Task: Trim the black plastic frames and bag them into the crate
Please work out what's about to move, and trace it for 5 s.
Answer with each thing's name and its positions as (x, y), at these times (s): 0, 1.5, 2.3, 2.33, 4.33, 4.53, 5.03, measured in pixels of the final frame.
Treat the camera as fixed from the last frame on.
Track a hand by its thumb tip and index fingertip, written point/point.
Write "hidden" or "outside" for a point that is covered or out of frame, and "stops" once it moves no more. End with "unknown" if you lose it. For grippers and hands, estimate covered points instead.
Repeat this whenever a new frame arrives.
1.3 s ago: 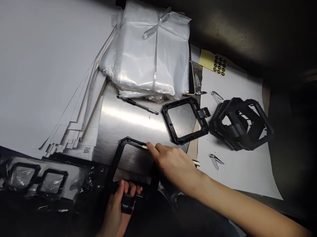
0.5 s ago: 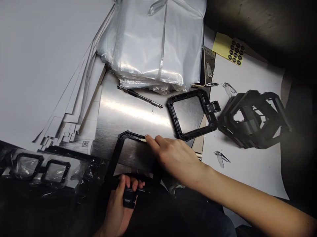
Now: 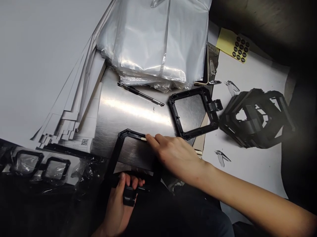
cream-handled craft knife: (172, 146) (172, 148) (181, 154) (181, 154) hidden hidden hidden
right hand: (161, 144)/(150, 139) (161, 144)/(149, 139) (169, 148)/(155, 142) (170, 148)/(156, 142) unknown

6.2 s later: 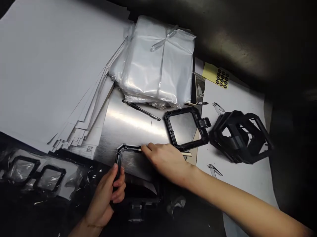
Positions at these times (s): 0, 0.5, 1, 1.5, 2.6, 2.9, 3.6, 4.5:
cream-handled craft knife: (165, 151) (163, 150) (163, 149) (164, 151) (160, 154) (161, 155) (162, 134) (162, 134)
right hand: (152, 152)/(147, 153) (152, 151)/(145, 152) (152, 151)/(146, 152) (150, 151)/(145, 153) (145, 153)/(152, 160) (144, 154)/(152, 159) (133, 152)/(131, 151) (175, 199)/(156, 197)

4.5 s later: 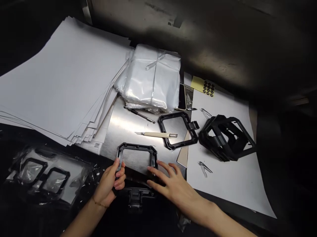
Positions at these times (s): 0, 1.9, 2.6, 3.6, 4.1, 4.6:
black plastic frame: (137, 169) (99, 191) (149, 185) outside outside outside
clear plastic bag: hidden (169, 90) (191, 157) outside outside outside
left hand: (119, 158)/(126, 165) (61, 192)/(82, 188) (129, 181)/(126, 182) outside/(19, 234) unknown
right hand: (166, 185)/(150, 182) (189, 90)/(180, 103) (174, 187)/(175, 178) unknown

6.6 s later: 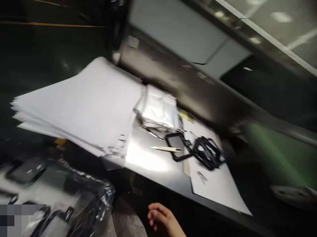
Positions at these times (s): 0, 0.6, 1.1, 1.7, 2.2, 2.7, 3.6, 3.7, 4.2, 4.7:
black plastic frame: (208, 151) (216, 151) (193, 168) (191, 175) (193, 175) (178, 173) (186, 182) (185, 181) (183, 180) (184, 179)
metal nail clipper: (202, 177) (202, 177) (202, 177) (202, 177) (205, 182) (205, 182) (230, 217) (230, 216) (226, 213) (234, 215)
right hand: (152, 210)/(150, 209) (230, 158)/(228, 157) (231, 202)/(227, 196) (218, 190)/(221, 181) (216, 188)/(212, 180) (214, 185)/(209, 183) (264, 228)/(255, 223) (264, 227)/(256, 223) (258, 217)/(255, 222) (268, 221)/(261, 220)

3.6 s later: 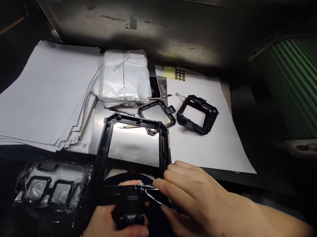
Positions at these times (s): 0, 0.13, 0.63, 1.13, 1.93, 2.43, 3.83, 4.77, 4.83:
black plastic frame: (133, 158) (131, 157) (127, 156) (129, 154) (133, 150) (136, 151) hidden hidden hidden
metal nail clipper: (150, 192) (148, 191) (145, 188) (151, 191) (149, 186) (148, 181) (141, 202) (140, 223) (142, 199)
right hand: (160, 207)/(160, 200) (158, 207)/(161, 200) (161, 195)/(157, 200) (167, 200)/(165, 197) (167, 196)/(158, 190) (163, 187)/(156, 188) (151, 220)/(153, 209) outside/(145, 228) (157, 232)/(144, 216)

